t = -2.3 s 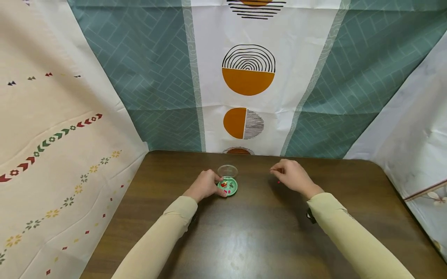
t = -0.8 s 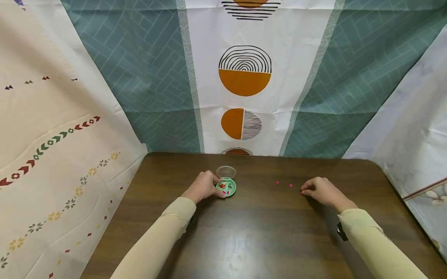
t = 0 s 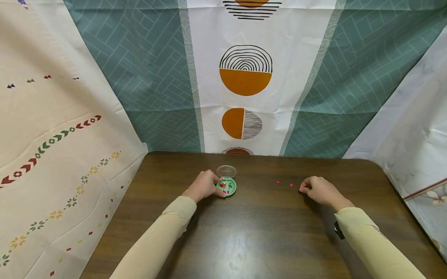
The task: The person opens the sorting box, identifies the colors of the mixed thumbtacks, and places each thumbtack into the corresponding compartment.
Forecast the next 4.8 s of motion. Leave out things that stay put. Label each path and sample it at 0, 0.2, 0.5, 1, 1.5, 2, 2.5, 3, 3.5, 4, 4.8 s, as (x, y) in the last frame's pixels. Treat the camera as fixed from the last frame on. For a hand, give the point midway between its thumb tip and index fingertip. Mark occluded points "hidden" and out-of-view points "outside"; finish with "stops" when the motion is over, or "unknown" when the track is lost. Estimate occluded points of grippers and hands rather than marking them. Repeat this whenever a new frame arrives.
pink thumbtack: (301, 190) (298, 188) (291, 185) (275, 180) (257, 177) (236, 185) hidden hidden hidden (228, 192) (228, 192)
right hand: (300, 191) (296, 189) (290, 186) (274, 181) (254, 179) (234, 187) (230, 190) (230, 191) (230, 189) (257, 173) (289, 180)

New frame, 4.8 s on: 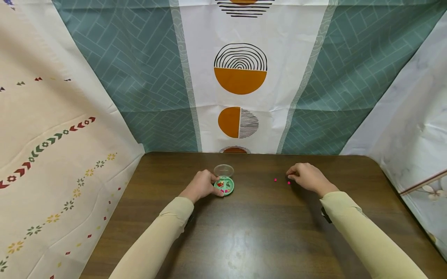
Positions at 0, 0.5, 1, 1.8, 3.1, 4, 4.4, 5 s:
pink thumbtack: (288, 183) (289, 183) (288, 184) (285, 183) (239, 178) (224, 185) stops
right hand: (286, 177) (288, 184) (288, 185) (285, 185) (237, 179) (223, 185) (222, 188) (224, 190)

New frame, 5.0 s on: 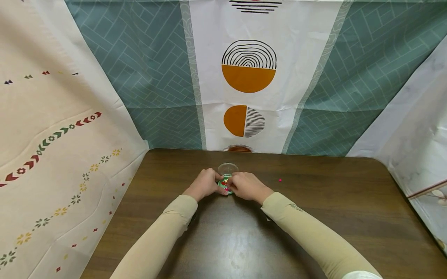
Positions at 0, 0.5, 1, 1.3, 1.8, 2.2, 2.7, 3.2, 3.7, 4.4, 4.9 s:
pink thumbtack: (281, 180) (281, 180) (281, 180) (281, 180) (281, 180) (281, 180) (280, 180) (282, 181) (274, 179) (249, 176) (232, 182)
right hand: (228, 189) (228, 189) (237, 179) (250, 174) (275, 171) (279, 178) (279, 181) (280, 183) (273, 180) (248, 178) (230, 184)

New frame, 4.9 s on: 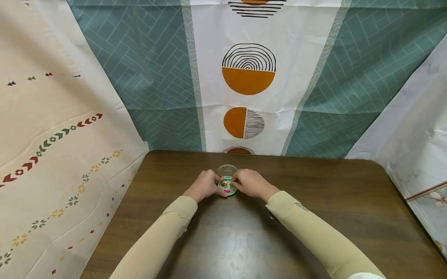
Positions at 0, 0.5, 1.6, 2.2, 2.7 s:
right hand: (230, 185) (228, 189) (236, 181) (233, 167) unknown

